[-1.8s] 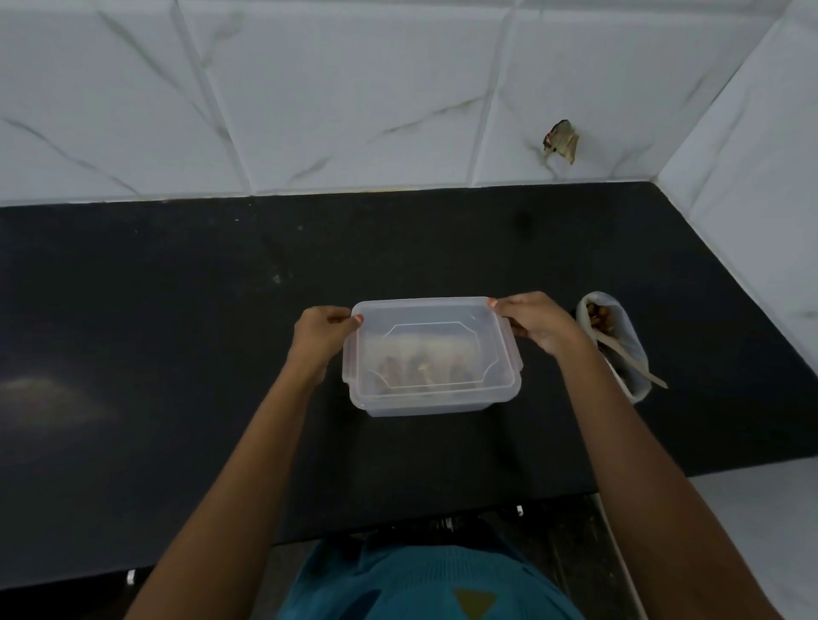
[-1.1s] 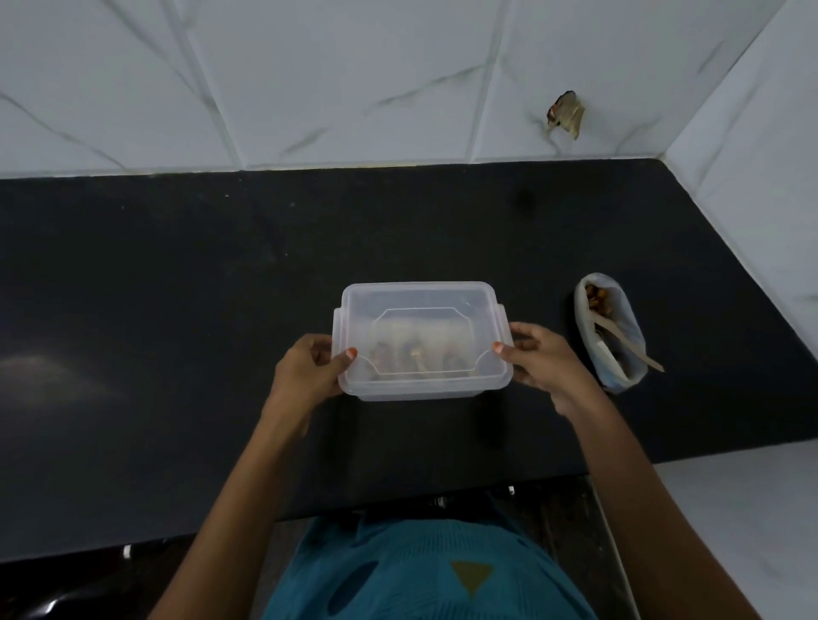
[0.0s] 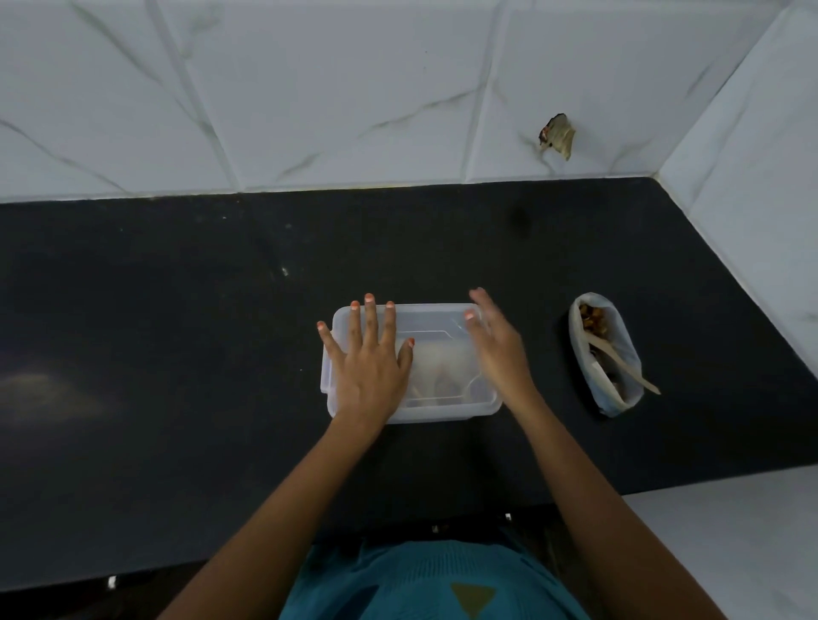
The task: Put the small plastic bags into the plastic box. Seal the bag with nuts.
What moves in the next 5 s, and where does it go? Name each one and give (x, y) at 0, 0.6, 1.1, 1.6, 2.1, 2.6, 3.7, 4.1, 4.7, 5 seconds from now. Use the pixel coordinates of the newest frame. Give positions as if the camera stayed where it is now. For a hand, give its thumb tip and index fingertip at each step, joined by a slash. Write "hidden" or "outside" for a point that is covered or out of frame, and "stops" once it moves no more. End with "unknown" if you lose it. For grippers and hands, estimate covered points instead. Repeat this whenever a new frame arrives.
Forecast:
clear lidded plastic box with red latches: (415, 362) (412, 363) (414, 361) (418, 363) (418, 363) (419, 363) (409, 298) (399, 236) (397, 232) (398, 227)
left hand: (409, 337)/(390, 294) (474, 355)/(453, 302) (468, 349)/(449, 302) (330, 332)/(349, 343) (349, 367)/(326, 331) (343, 358)/(326, 320) (341, 280)/(321, 263) (342, 216)/(327, 206) (346, 213)/(321, 202) (358, 209)/(338, 185)
right hand: (467, 311)/(471, 288) (480, 329)/(481, 335) (476, 332)/(490, 312) (357, 345)/(379, 295) (357, 345)/(379, 295) (357, 345)/(379, 295) (463, 270)/(462, 266) (445, 209)/(444, 218) (437, 200)/(444, 204) (460, 210)/(470, 197)

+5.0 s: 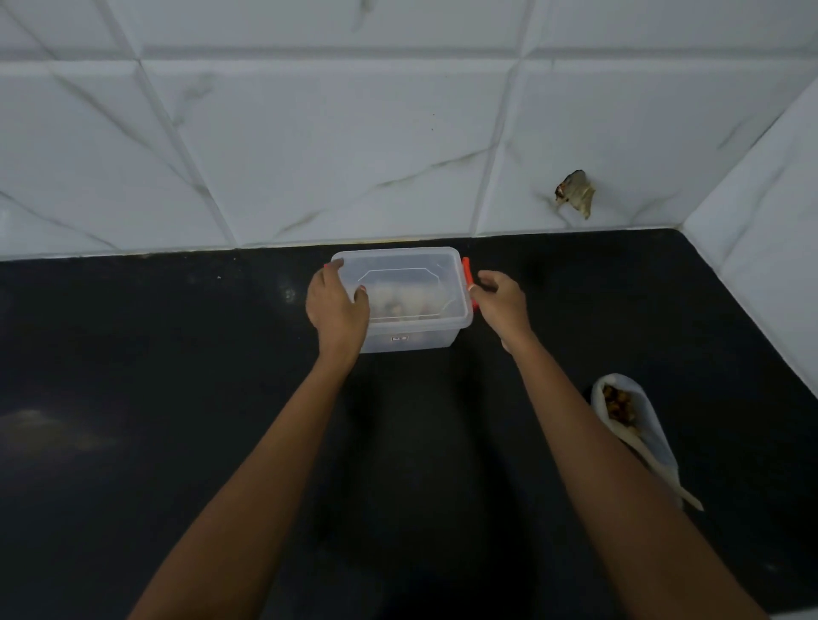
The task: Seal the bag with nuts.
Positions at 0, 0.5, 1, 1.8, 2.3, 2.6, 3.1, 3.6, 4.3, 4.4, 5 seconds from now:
small wooden spoon: (654, 463) (650, 458) (645, 453) (669, 423) (564, 308) (533, 305) stops
clear zip bag of nuts: (638, 431) (638, 431) (625, 447) (621, 449) (620, 456) (617, 462) (616, 461) (617, 459) (619, 446) (619, 447) (625, 442)
left hand: (357, 286)/(336, 258) (539, 392)/(521, 344) (627, 455)/(612, 408) (622, 456)/(606, 406) (617, 448)/(606, 406) (618, 445)/(604, 406) (615, 447)/(603, 405) (614, 449)/(603, 407) (618, 377)/(610, 362) (621, 379)/(616, 367) (603, 383)/(592, 376)
right hand: (470, 285)/(481, 267) (589, 377)/(579, 365) (668, 479)/(664, 456) (696, 444)/(691, 434) (582, 317)/(573, 317) (543, 312)/(538, 310) (532, 318)/(530, 321) (553, 317)/(553, 321) (673, 472)/(673, 467) (673, 490)/(679, 486) (699, 490)/(687, 490)

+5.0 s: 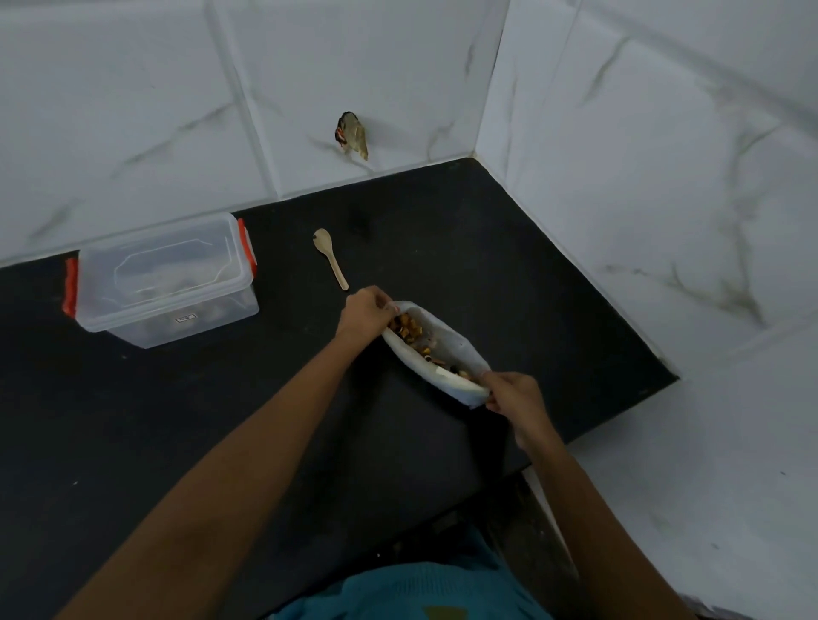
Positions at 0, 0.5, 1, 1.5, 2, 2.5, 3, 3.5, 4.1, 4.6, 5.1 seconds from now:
clear zip bag of nuts: (436, 354) (424, 366) (417, 374) (411, 374) (414, 364) (414, 357) (417, 358) (416, 357) (419, 356) (417, 358) (411, 361)
left hand: (396, 306)/(390, 303) (355, 360)/(360, 356) (373, 368)/(370, 364) (361, 366)/(360, 362) (365, 371)/(366, 359) (343, 342)/(353, 335) (352, 343)/(359, 338) (340, 344)/(354, 341) (350, 357)/(363, 344) (363, 357)/(368, 353) (347, 355)/(354, 349)
right hand: (481, 373)/(478, 377) (488, 353)/(478, 349) (453, 359)/(457, 355) (456, 357)/(461, 362) (467, 349)/(470, 345) (478, 347)/(468, 334) (480, 339)/(473, 339) (485, 341)/(476, 338) (469, 339)/(463, 341) (458, 348)/(453, 342) (471, 353)/(467, 343)

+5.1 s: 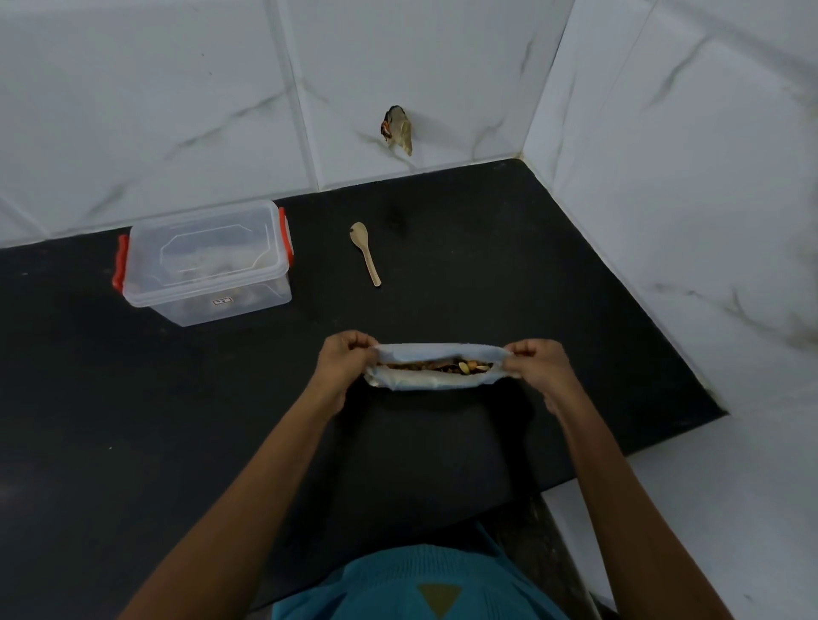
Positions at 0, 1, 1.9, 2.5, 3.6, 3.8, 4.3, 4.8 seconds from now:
clear zip bag of nuts: (438, 366) (443, 357) (447, 358) (446, 351) (446, 340) (447, 339) (442, 352) (446, 350)
left hand: (374, 353)/(382, 348) (378, 335)/(380, 326) (385, 336)/(380, 330) (371, 313)/(366, 318) (368, 322)/(375, 318) (370, 317)/(377, 314) (383, 343)/(387, 328) (364, 321)/(384, 316)
right hand: (500, 363)/(498, 353) (519, 347)/(507, 346) (519, 345)/(516, 339) (522, 335)/(510, 341) (527, 325)/(517, 326) (523, 330)/(515, 322) (500, 362)/(500, 343) (520, 330)/(519, 321)

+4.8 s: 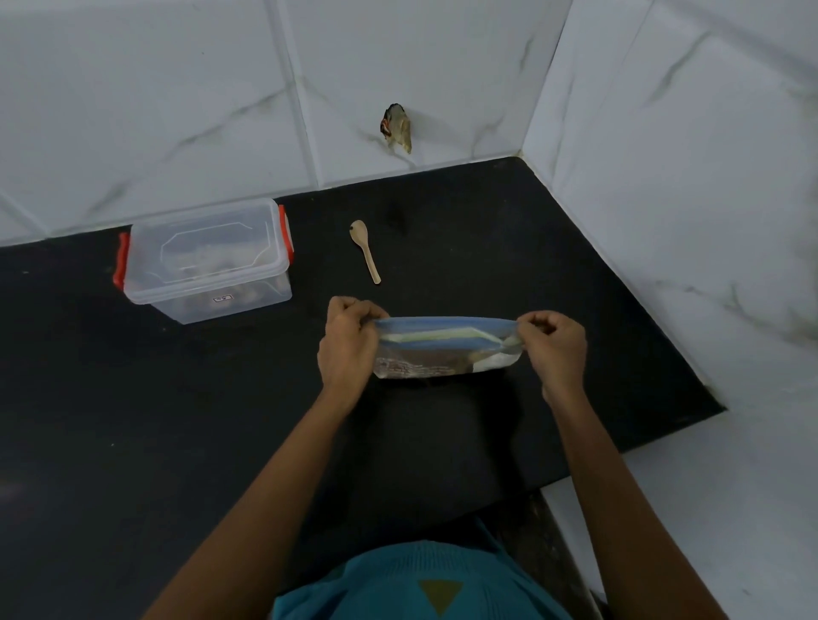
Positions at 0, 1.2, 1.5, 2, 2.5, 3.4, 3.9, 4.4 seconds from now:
clear zip bag of nuts: (446, 346) (449, 354) (450, 353) (452, 350) (449, 339) (456, 325) (455, 333) (449, 341)
left hand: (364, 318)/(384, 313) (381, 331)/(387, 324) (369, 318)/(369, 314) (373, 307)/(373, 309) (364, 297)/(363, 296) (379, 308)/(391, 303) (385, 313)/(385, 304) (377, 315)/(379, 296)
right hand: (519, 326)/(519, 317) (515, 348)/(519, 330) (527, 333)/(523, 323) (530, 329)/(531, 319) (527, 319)/(524, 313) (529, 318)/(528, 308) (523, 321)/(529, 306) (526, 325)/(522, 301)

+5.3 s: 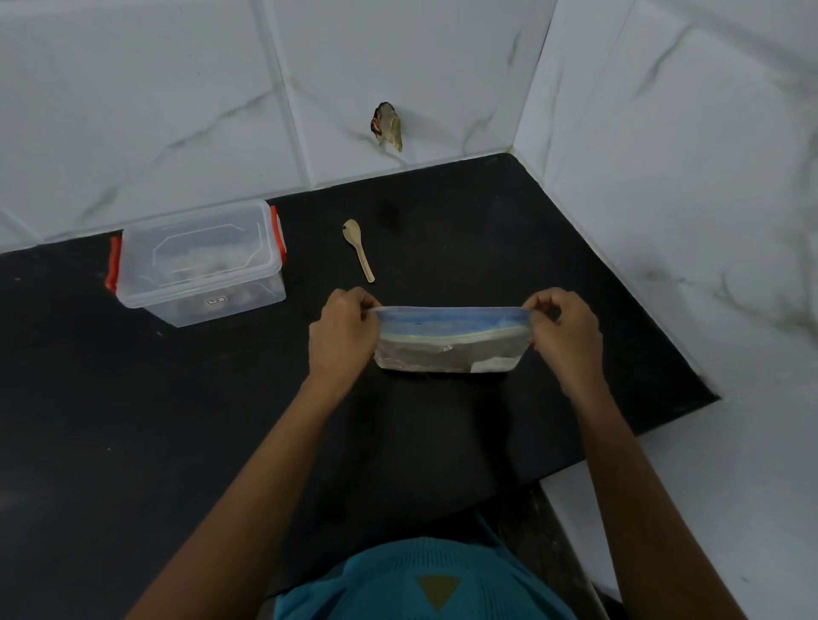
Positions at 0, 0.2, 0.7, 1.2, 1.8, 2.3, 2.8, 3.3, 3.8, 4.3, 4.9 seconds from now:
clear zip bag of nuts: (451, 340) (450, 337) (447, 338) (449, 332) (450, 327) (452, 324) (457, 339) (453, 333) (450, 326) (455, 346) (448, 324)
left hand: (368, 305)/(377, 304) (373, 307)/(387, 303) (374, 297)/(379, 300) (374, 319)/(381, 299) (372, 294)/(379, 284) (372, 299)/(386, 290) (400, 346)/(399, 337) (371, 307)/(394, 292) (368, 307)/(394, 279) (389, 304)/(408, 290) (386, 287)/(382, 291)
right hand: (534, 309)/(523, 306) (527, 313)/(517, 304) (524, 320)/(515, 317) (524, 335)/(519, 298) (534, 299)/(534, 288) (544, 297)/(533, 295) (519, 338)/(525, 324) (525, 336)/(526, 324) (517, 321)/(509, 309) (519, 330)/(518, 315) (530, 304)/(527, 292)

